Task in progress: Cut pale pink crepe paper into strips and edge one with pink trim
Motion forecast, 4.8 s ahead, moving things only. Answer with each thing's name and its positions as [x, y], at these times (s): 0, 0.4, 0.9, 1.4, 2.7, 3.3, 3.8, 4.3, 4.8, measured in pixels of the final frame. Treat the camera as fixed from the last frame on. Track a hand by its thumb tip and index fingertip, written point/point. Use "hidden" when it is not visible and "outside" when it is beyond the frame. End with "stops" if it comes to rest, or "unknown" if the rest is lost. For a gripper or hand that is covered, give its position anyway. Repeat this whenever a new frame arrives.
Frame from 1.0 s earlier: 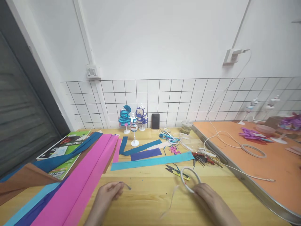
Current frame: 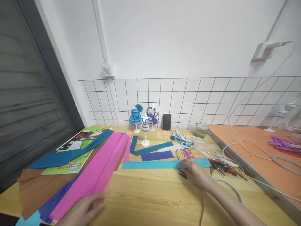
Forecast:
light blue crepe paper strip: [165, 164] [165, 164] [165, 164] [165, 164] [164, 162] [160, 159] [155, 160] stops
purple crepe paper strip: [158, 156] [158, 156] [153, 157] [153, 157] stops
left hand: [110, 198]/[108, 199] [142, 161]/[143, 158] [137, 157]/[139, 156] [136, 157]/[138, 155] [128, 160]/[133, 149] [123, 162]/[126, 147] [119, 155]/[118, 145] [131, 158]/[132, 152] [144, 161]/[146, 155]
right hand: [183, 169]/[177, 167] [173, 155]/[170, 151] [170, 155]/[167, 150] [171, 162]/[168, 159] [187, 163]/[190, 164] [191, 156]/[188, 156] [181, 154]/[179, 154] [173, 165]/[168, 165] [159, 161]/[154, 155]

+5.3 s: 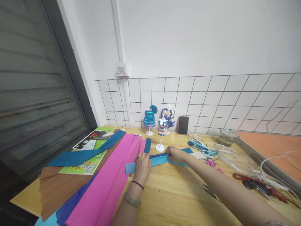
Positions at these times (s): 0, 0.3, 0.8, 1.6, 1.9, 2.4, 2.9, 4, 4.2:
light blue crepe paper strip: [162, 160] [161, 159] [159, 159] [155, 188] [95, 184] [130, 209] [152, 223] outside outside
purple crepe paper strip: [159, 155] [158, 155] [157, 154] [154, 173] [106, 167] [139, 202] outside outside outside
dark teal crepe paper strip: [166, 154] [164, 152] [151, 151] [157, 189] [117, 137] [125, 165] [139, 180] [139, 182] [133, 180]
short pale pink paper strip: [198, 155] [198, 155] [198, 155] [198, 155] [198, 155] [181, 160] [163, 217] [154, 216] [141, 208]
left hand: [150, 160]/[151, 154] [148, 158]/[149, 153] [173, 169]/[175, 174] unknown
right hand: [171, 159]/[167, 157] [170, 158]/[165, 156] [170, 159]/[169, 158] [156, 201]/[155, 202] [176, 165]/[174, 167] [175, 163]/[174, 164] outside [193, 167]/[193, 169] [201, 171]/[199, 163]

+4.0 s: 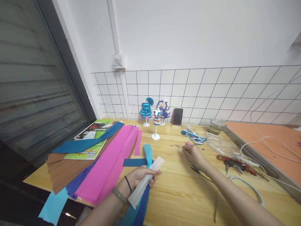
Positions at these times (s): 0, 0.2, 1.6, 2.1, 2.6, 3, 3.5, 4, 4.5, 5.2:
light blue crepe paper strip: [140, 202] [123, 200] [111, 122] [89, 160] stops
purple crepe paper strip: [142, 210] [133, 205] hidden hidden hidden hidden hidden hidden hidden hidden
short pale pink paper strip: [146, 182] [136, 177] hidden [105, 139] [103, 145] stops
magenta crepe paper sheet: [112, 162] [112, 162] [112, 162] [112, 162] [110, 150] [103, 151] [114, 161] stops
narrow brown paper strip: hidden hidden [133, 149] [133, 149] [130, 139] [119, 135] [116, 136] stops
long pale pink crepe paper: hidden hidden hidden hidden [136, 127] [136, 127] [124, 141] [108, 155] [102, 156] [143, 189]
left hand: [158, 173]/[161, 174] [149, 167]/[151, 168] [113, 135]/[111, 128] [115, 145]/[112, 140] [119, 149]/[123, 144] [109, 143]/[111, 138] [120, 150]/[121, 151] [114, 145]/[115, 148] [112, 152]/[115, 143] [130, 183]/[146, 179]
right hand: [182, 150]/[182, 152] [189, 153]/[188, 148] unknown

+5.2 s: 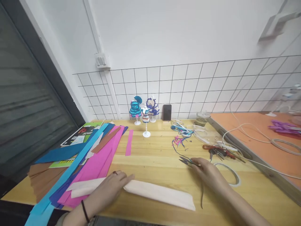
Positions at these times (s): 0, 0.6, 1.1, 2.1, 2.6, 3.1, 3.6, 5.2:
light blue crepe paper strip: [74, 166] [74, 166] [74, 166] [83, 152] [84, 150] [64, 171] [83, 155] [83, 155]
narrow bright pink paper strip: [129, 143] [130, 143] [123, 135] [95, 144] [95, 144] hidden hidden hidden
left hand: [120, 184]/[136, 177] [131, 155]/[129, 149] [109, 139]/[112, 134] [91, 159]/[90, 153] [85, 151]/[80, 151] [92, 151]/[96, 149] [117, 159]/[119, 153] unknown
right hand: [191, 165]/[189, 163] [179, 178]/[175, 173] [176, 187]/[170, 181] [175, 185]/[169, 183] [174, 183]/[169, 181] [174, 185]/[168, 181] [181, 178]/[176, 173] [175, 131]/[176, 127]

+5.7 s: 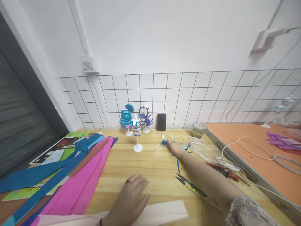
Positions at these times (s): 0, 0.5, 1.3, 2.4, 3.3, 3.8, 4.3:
bunch of colored paper scraps: [173, 146] [170, 151] [155, 158] [155, 161] [162, 162] [161, 163] [157, 162]
left hand: [146, 196]/[150, 184] [168, 141]/[172, 145] [157, 144]/[155, 150] [162, 152]/[159, 158] [167, 154]/[165, 156] [169, 156]/[164, 159] [163, 156]/[159, 158]
right hand: [167, 149]/[167, 145] [167, 150]/[165, 146] [177, 151]/[172, 146] unknown

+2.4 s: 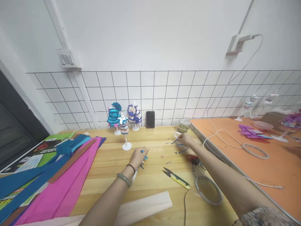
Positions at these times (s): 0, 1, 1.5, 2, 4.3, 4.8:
bunch of colored paper scraps: [142, 158] [150, 158] [149, 159] [145, 159] stops
yellow-handled thread snips: [177, 178] [177, 178] [177, 178] [177, 178] [181, 132] [177, 149]
left hand: [150, 148]/[147, 155] [154, 150]/[152, 152] [156, 151]/[152, 155] [151, 152]/[147, 155] [148, 151]/[146, 155] [148, 150]/[145, 153]

